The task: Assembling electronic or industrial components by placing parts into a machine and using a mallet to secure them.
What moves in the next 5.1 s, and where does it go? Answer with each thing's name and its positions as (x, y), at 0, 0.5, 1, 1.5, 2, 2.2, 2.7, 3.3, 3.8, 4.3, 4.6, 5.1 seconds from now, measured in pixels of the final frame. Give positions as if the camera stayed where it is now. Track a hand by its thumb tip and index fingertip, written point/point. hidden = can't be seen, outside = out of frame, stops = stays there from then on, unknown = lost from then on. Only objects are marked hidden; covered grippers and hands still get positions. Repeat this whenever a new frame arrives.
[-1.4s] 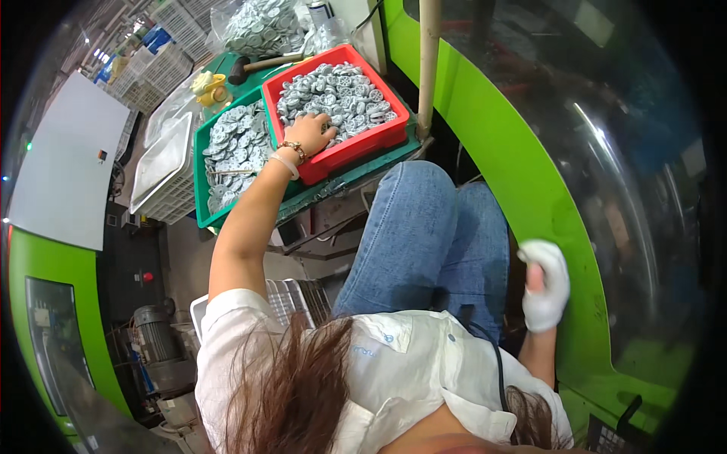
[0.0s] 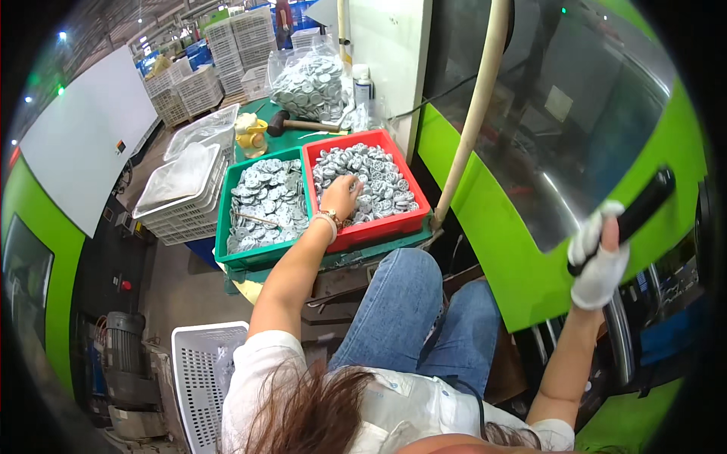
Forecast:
green sliding machine door with black handle: (568, 199) (511, 162) stops
handful of small gray round parts: (352, 185) (332, 173) (334, 179) (340, 188) (353, 193) (421, 209) (494, 232) (476, 227) (461, 223) (434, 192) (428, 191) (428, 194)
small gray round insert: hidden hidden hidden hidden hidden (442, 211) (518, 245) (516, 255) (654, 234) (661, 166) (663, 161) (659, 157)
left hand: (362, 185)/(356, 181) (323, 161)/(339, 161) (328, 164)/(343, 161) (350, 175)/(347, 179) (362, 200)/(357, 195) (429, 212)/(427, 201) (501, 253)/(513, 238) (501, 263)/(511, 247) (465, 207)/(470, 202) (431, 161)/(442, 156) (428, 166)/(438, 162) (431, 165)/(440, 163)
right hand: (612, 215)/(604, 208) (526, 247)/(523, 235) (495, 273)/(490, 270) (502, 284)/(496, 281) (502, 285)/(496, 283) (497, 270)/(492, 260) (529, 255)/(519, 234) (525, 270)/(526, 245) (658, 234)/(662, 228) (662, 166)/(664, 162) (664, 158)/(665, 156) (659, 157)/(660, 153)

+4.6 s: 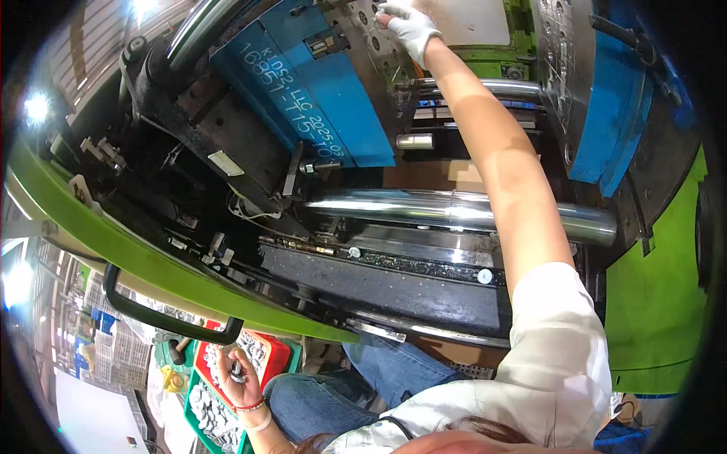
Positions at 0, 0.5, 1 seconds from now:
small gray round insert: (379, 17) (371, 22) (361, 19)
right hand: (377, 13)/(376, 10) (368, 24)/(370, 16) (361, 19)/(361, 14)

